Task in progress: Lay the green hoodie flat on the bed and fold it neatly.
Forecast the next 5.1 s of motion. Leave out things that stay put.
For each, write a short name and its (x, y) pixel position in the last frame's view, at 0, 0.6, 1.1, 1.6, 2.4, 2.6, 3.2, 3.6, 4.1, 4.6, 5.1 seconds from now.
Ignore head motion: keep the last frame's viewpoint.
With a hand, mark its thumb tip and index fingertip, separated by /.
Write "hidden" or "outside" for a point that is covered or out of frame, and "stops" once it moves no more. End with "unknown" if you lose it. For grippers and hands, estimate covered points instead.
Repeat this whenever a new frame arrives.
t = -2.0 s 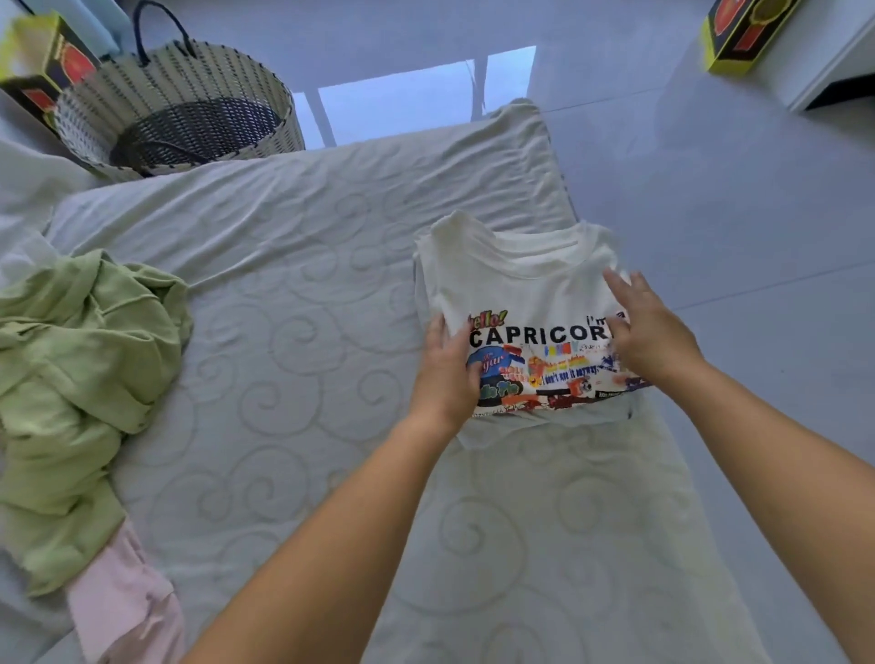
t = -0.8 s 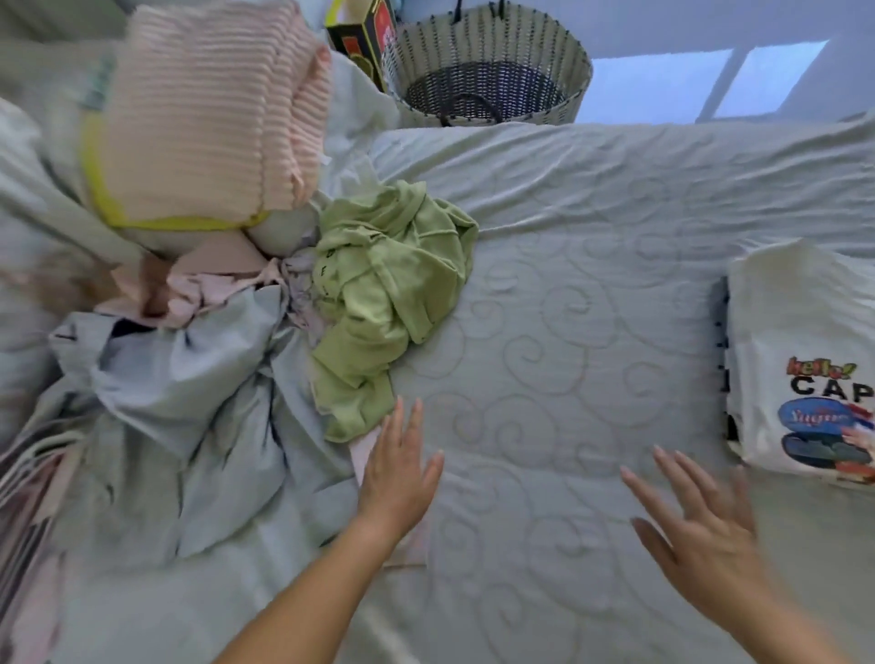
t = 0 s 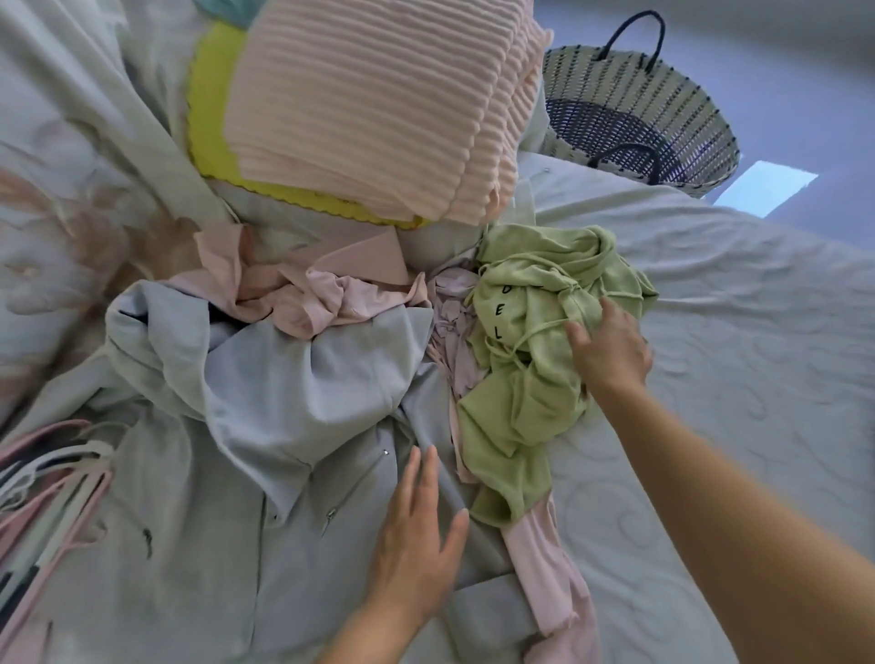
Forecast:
green hoodie: (540, 349) (582, 328) hidden hidden hidden hidden hidden hidden hidden hidden hidden
left hand: (464, 514)/(426, 441) (540, 436)/(487, 355) unknown
right hand: (569, 318)/(604, 297) (728, 304)/(708, 294) unknown

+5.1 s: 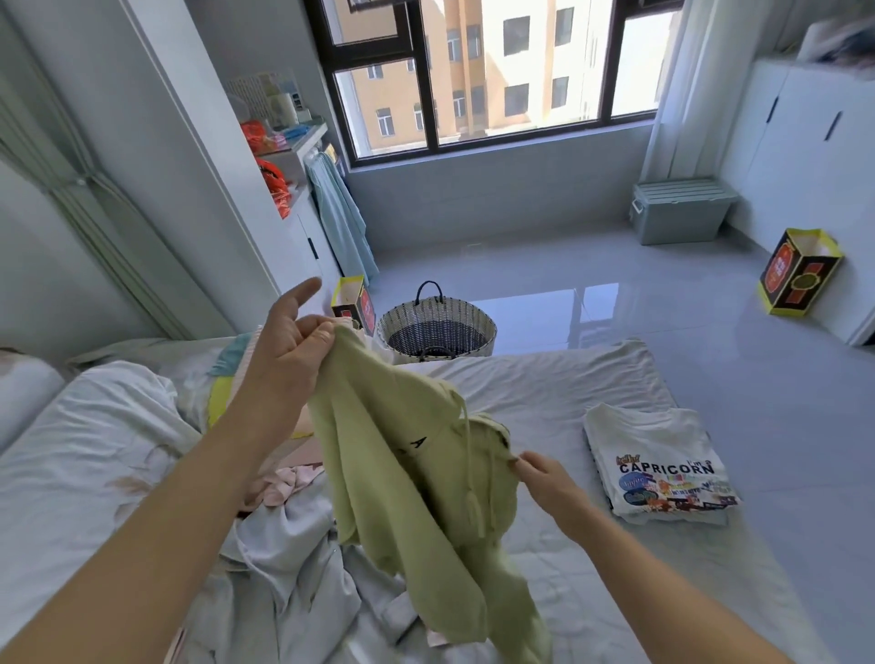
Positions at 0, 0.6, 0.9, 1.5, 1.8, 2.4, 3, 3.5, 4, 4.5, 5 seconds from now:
green hoodie: (421, 479) (395, 526) (382, 500) (430, 525) (450, 513) (471, 506) (482, 511) (496, 550) (488, 503) (488, 503) (494, 526)
left hand: (337, 322)/(323, 278) (328, 374)/(330, 335) (317, 367)/(318, 328) (297, 393)/(315, 371) (369, 448)/(332, 478) (373, 423)/(378, 430) (364, 462)/(382, 419) (396, 487)/(427, 452) (438, 467)/(419, 428) outside/(483, 622) outside
right hand: (503, 463)/(517, 478) (466, 611)/(468, 621) (432, 583)/(448, 568) (521, 453)/(518, 459) (545, 400)/(550, 415) (565, 404)/(563, 409) (612, 447)/(562, 447) (592, 448)/(550, 439) (540, 444)/(533, 413) outside/(529, 603) (583, 642)/(560, 646)

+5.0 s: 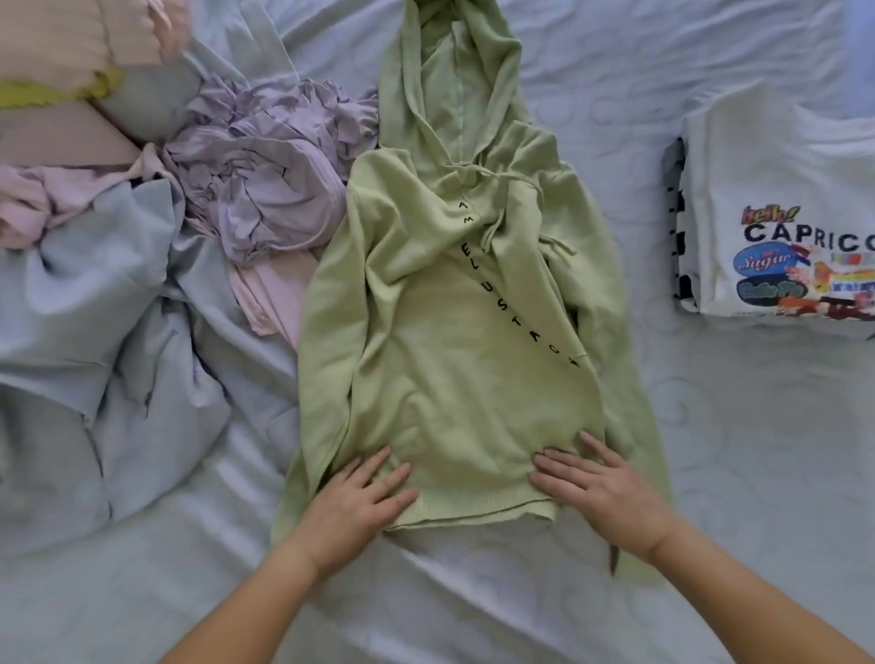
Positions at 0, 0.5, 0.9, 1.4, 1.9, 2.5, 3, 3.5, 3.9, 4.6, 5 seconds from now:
green hoodie: (469, 322) (474, 386) (476, 387) (387, 393) (384, 360) (363, 354) (422, 369) (468, 388) (466, 379) (466, 379) (449, 397)
left hand: (382, 506)/(405, 498) (389, 624)/(406, 630) (303, 523)/(266, 473) (111, 482)/(95, 434) (28, 444)/outside (1, 435)/(4, 441) outside (406, 219)/(372, 188) (506, 342)/(467, 300) (359, 564)/(345, 512) (314, 598)/(302, 530)
right hand: (578, 483)/(539, 476) (588, 602)/(569, 589) (457, 542)/(450, 515) (308, 423)/(292, 412) (265, 445)/(275, 424) (269, 451)/(263, 416) (314, 455)/(299, 386) (512, 469)/(511, 407) (594, 480)/(592, 431) (564, 589)/(530, 567) (518, 648)/(502, 609)

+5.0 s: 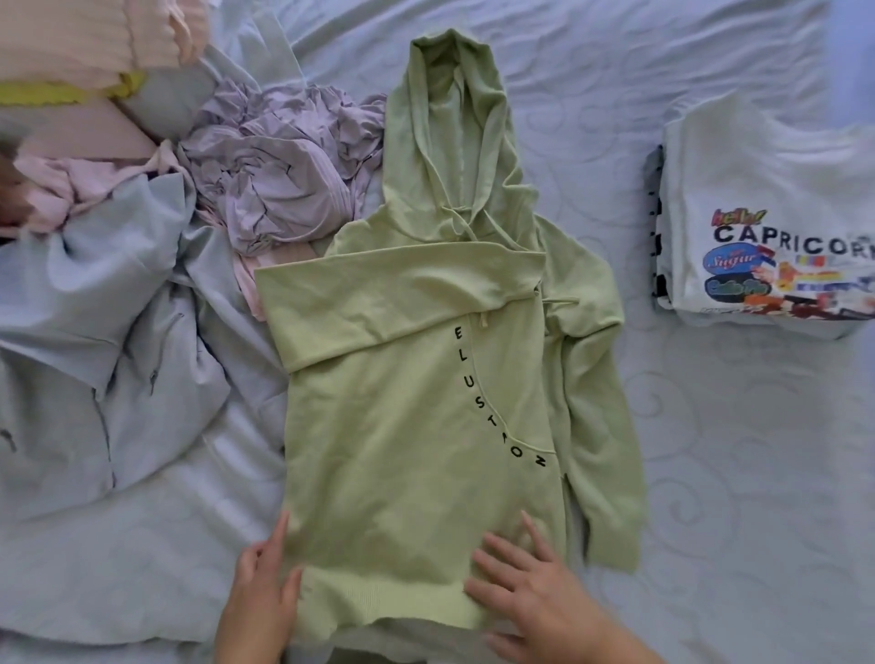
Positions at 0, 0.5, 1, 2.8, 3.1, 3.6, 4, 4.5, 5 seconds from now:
green hoodie: (435, 383) (442, 385) (520, 391) hidden (455, 367) (450, 378) stops
left hand: (300, 568)/(291, 501) (554, 464)/(544, 401) (655, 435)/(637, 347) unknown
right hand: (490, 620)/(477, 584) (614, 520)/(650, 524) (828, 379)/(869, 381) unknown

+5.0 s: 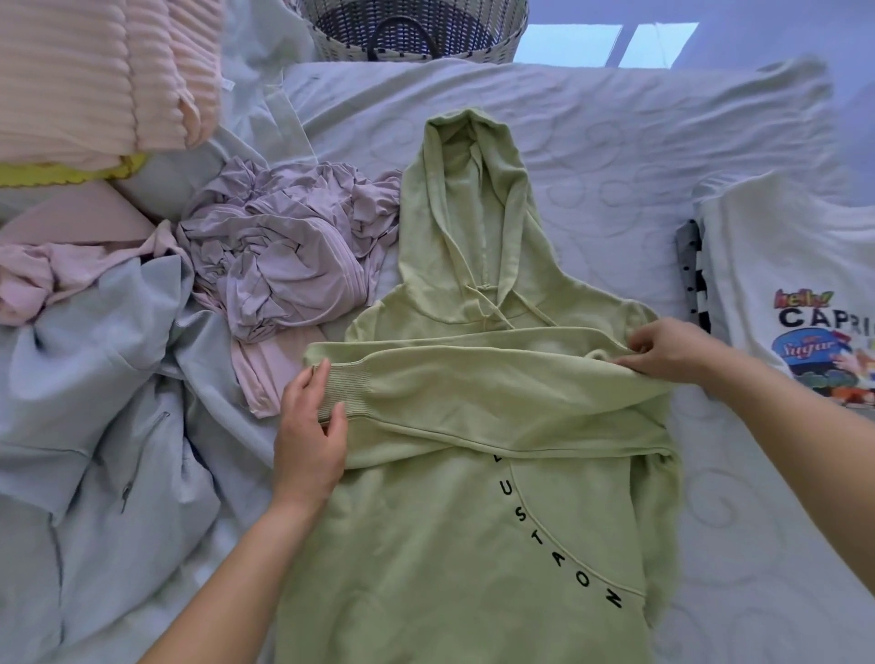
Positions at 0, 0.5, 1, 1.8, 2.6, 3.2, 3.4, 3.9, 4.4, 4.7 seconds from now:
green hoodie: (481, 472) (475, 464) (476, 462) (477, 462) (488, 459) (494, 461) (494, 461) (494, 461) (494, 461) (496, 405)
left hand: (339, 402)/(324, 355) (342, 400)/(328, 356) (341, 406)/(325, 359) outside/(298, 610) outside outside outside (424, 427)/(407, 366) (456, 239)/(434, 202) (460, 199)/(430, 165)
right hand: (609, 359)/(649, 367) (607, 380)/(626, 361) (631, 373)/(672, 355) outside/(634, 659) outside outside outside (562, 462)/(551, 415) (528, 236)/(536, 209) (500, 175)/(519, 155)

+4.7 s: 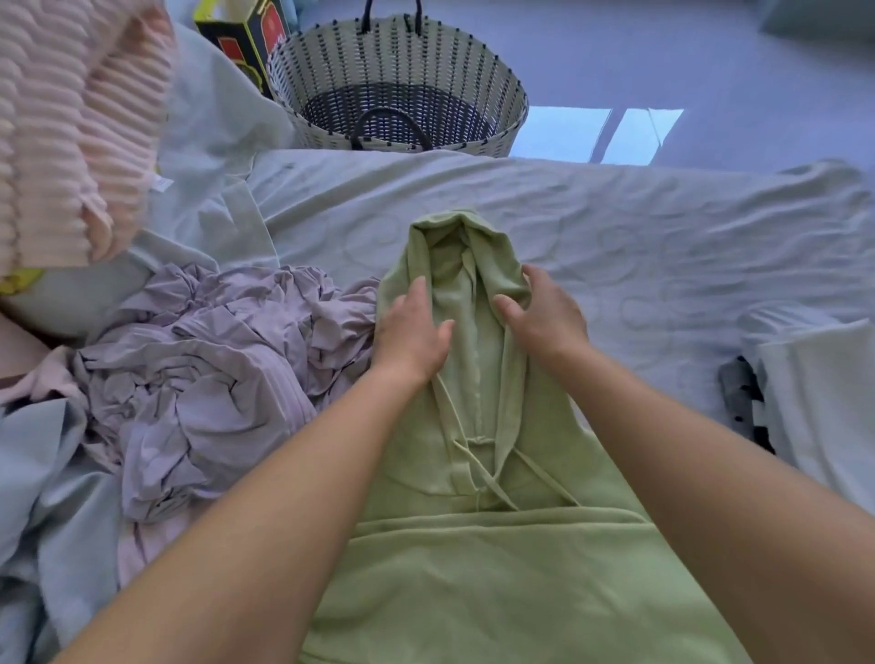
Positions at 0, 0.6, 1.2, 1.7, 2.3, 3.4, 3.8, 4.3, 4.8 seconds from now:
green hoodie: (492, 561) (486, 538) (485, 539) (485, 545) (484, 629) outside outside outside outside
left hand: (449, 314)/(414, 271) (343, 307)/(362, 262) (381, 283)/(376, 252) (371, 277)/(397, 238) (316, 635)/(358, 580) outside outside outside outside
right hand: (499, 290)/(521, 263) (579, 274)/(577, 269) (547, 274)/(551, 267) (537, 283)/(535, 283) (656, 627)/(628, 621) outside/(639, 641) outside outside outside

